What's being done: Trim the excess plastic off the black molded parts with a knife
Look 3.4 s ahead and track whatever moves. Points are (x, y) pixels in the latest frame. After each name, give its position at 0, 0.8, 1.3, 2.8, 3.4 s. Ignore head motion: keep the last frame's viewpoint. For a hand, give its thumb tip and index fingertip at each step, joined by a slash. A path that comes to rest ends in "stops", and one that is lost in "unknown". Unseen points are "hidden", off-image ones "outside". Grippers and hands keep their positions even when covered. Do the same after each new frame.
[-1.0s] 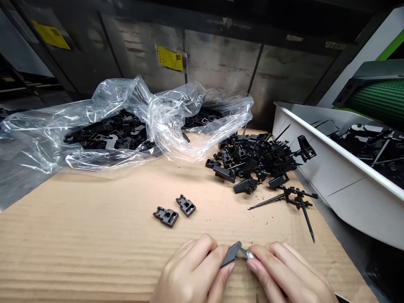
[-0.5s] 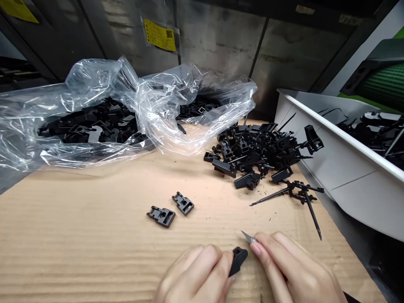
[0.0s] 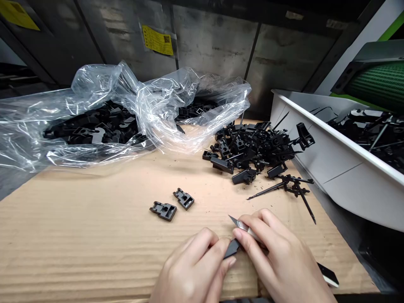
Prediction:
black molded plastic clip: (232, 248) (228, 238) stops
white and black utility knife: (243, 226) (342, 264) (350, 276) (342, 253) (362, 286)
left hand: (221, 260)/(232, 248) (218, 237)/(222, 245) (218, 237)/(220, 246) stops
right hand: (246, 234)/(240, 227) (266, 256)/(250, 233) (262, 270)/(249, 235) (268, 267)/(255, 240) (274, 260)/(258, 248)

